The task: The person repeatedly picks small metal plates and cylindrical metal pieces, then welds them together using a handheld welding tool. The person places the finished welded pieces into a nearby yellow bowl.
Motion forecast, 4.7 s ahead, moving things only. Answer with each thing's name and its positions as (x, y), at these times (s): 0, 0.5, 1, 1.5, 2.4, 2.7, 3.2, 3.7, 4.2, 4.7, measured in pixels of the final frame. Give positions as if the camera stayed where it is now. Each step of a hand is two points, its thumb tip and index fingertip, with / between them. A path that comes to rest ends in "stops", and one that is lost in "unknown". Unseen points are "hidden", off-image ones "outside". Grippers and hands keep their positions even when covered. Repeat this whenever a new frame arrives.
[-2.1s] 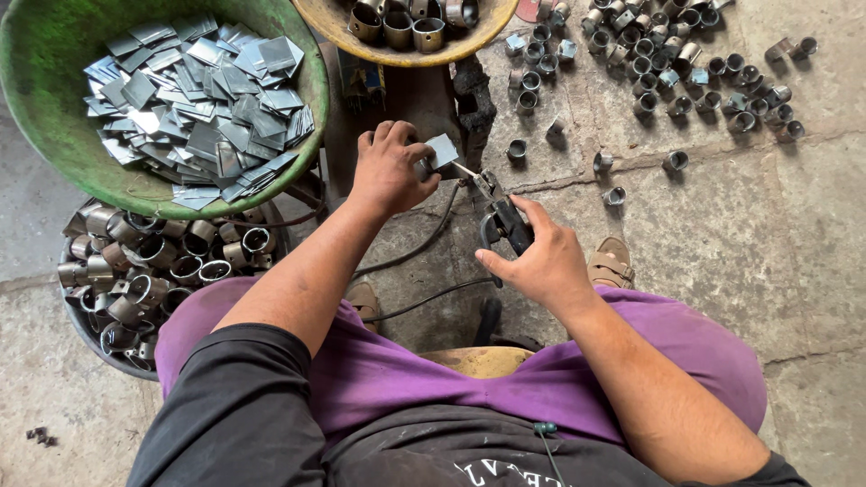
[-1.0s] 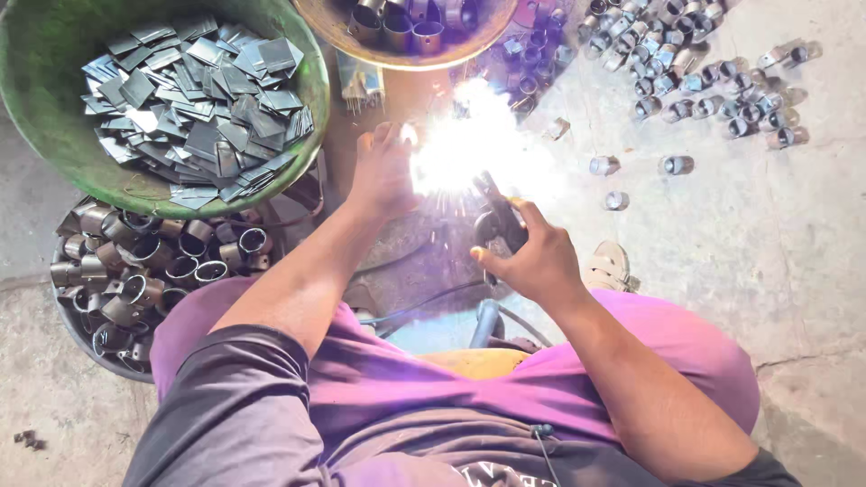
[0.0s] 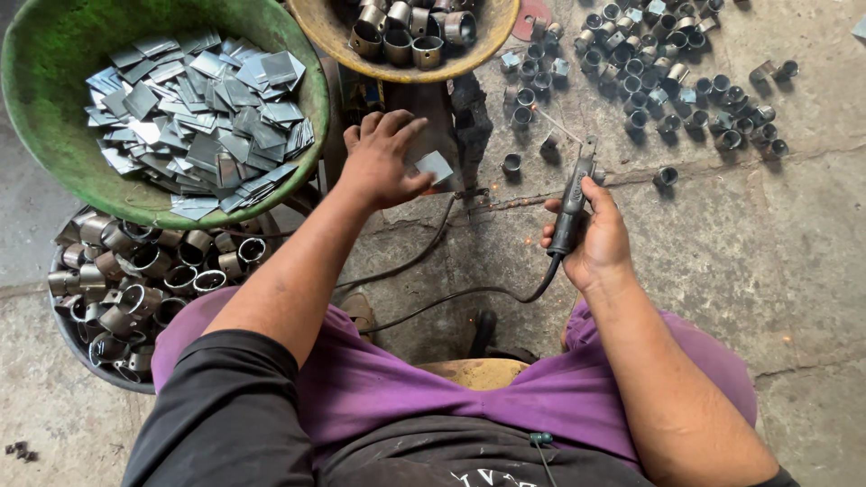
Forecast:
black welding electrode holder: (572, 210) (560, 203) (513, 203) (512, 202) (524, 191) (559, 181) (602, 179) (708, 172) (663, 171) (659, 174)
metal cylinder with square plate on top: (433, 169) (438, 164) (433, 159) (433, 159) (433, 159) (441, 167) (444, 142) hidden hidden hidden
left hand: (430, 180)/(424, 119) (431, 188)/(444, 123) (410, 150)/(396, 62) (410, 133)/(392, 56) (417, 140)/(401, 67) (442, 194)/(444, 124) (451, 153)/(436, 97) (533, 127)/(530, 74) outside outside
right hand: (592, 181)/(568, 190) (552, 197)/(556, 184) (487, 239)/(524, 189) (487, 240)/(524, 190) (502, 219)/(533, 179) (547, 192)/(563, 169) (598, 177)/(600, 161) (739, 161)/(712, 158) (682, 160)/(666, 154) (678, 164)/(661, 159)

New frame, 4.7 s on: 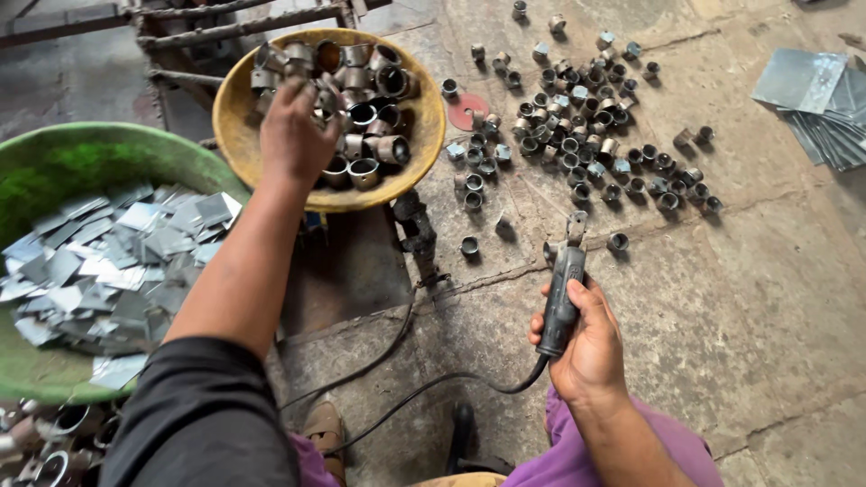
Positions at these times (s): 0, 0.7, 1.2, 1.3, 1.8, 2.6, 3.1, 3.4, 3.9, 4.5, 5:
black welding electrode holder: (564, 294) (497, 312) (470, 316) (467, 317) (470, 320) (443, 332) (433, 339) (416, 360) stops
short steel cylinder: (325, 100) (349, 304) (340, 309) stops
small square metal plate: hidden hidden hidden hidden (196, 339) (337, 302) stops
left hand: (342, 116)/(313, 86) (352, 330)/(340, 266) (139, 341)/(122, 310) (152, 341)/(139, 312) (216, 357)/(188, 321) (346, 315)/(324, 283) (346, 313)/(336, 303) (346, 314)/(336, 303) (350, 322)/(337, 308) (349, 323)/(338, 303) (337, 326)/(321, 308)
right hand: (579, 286)/(565, 274) (490, 313)/(499, 289) (460, 318)/(472, 292) (454, 320)/(468, 291) (456, 324)/(474, 288) (424, 361)/(452, 306) (405, 383)/(445, 315) (392, 408)/(428, 336) stops

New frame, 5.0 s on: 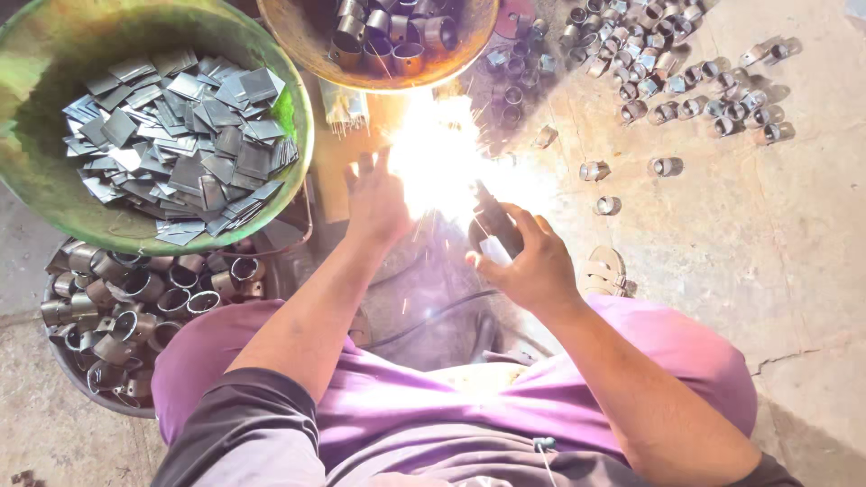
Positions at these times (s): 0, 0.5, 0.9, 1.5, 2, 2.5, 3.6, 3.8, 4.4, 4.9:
black welding electrode holder: (494, 222) (491, 220) (465, 226) (466, 227) (519, 196) (543, 197) (661, 194) (652, 191) (640, 187) (571, 188)
short steel cylinder: hidden hidden hidden hidden hidden hidden hidden hidden (454, 87) (418, 174)
left hand: (408, 210)/(394, 191) (404, 188)/(400, 163) (367, 159)/(360, 127) (370, 158)/(361, 129) (400, 178)/(394, 117) (419, 206)/(439, 129) (492, 38)/(482, 9) (451, 29)/outside (457, 105)/(449, 80) (429, 206)/(422, 145)
right hand: (473, 260)/(504, 205) (461, 255)/(498, 197) (444, 268)/(473, 211) (447, 268)/(472, 213) (501, 211)/(529, 176) (536, 203)/(552, 178) (685, 180)/(670, 168) (671, 179)/(659, 163) (661, 174)/(646, 161) (570, 181)/(578, 163)

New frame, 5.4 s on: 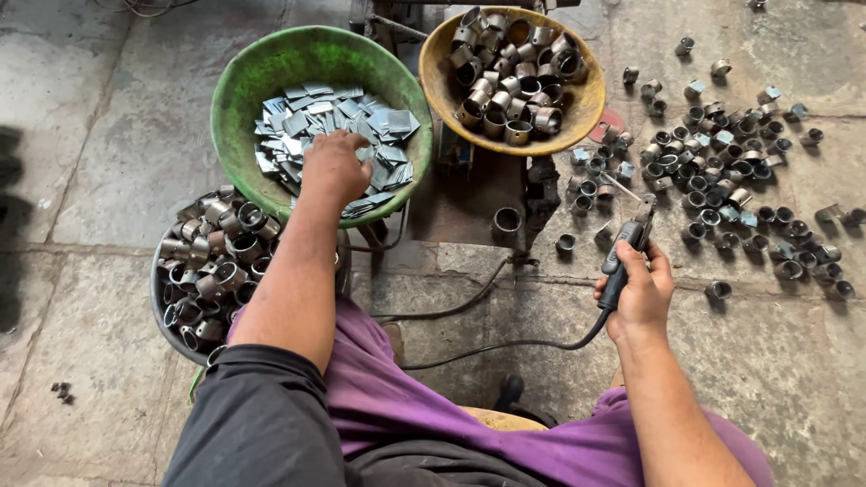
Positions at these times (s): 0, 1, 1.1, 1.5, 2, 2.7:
black welding electrode holder: (624, 257) (615, 264) (615, 261) (615, 260) (611, 255) (599, 260)
left hand: (368, 163)/(366, 144) (398, 184)/(410, 161) (394, 182)/(404, 162) (396, 179)/(390, 164) (513, 227)/(505, 212) (502, 232)/(494, 213)
right hand: (625, 244)/(635, 238) (608, 253)/(625, 244) (606, 254)/(624, 244) (606, 253)/(624, 243) (603, 255)/(619, 243) (589, 261)/(608, 245)

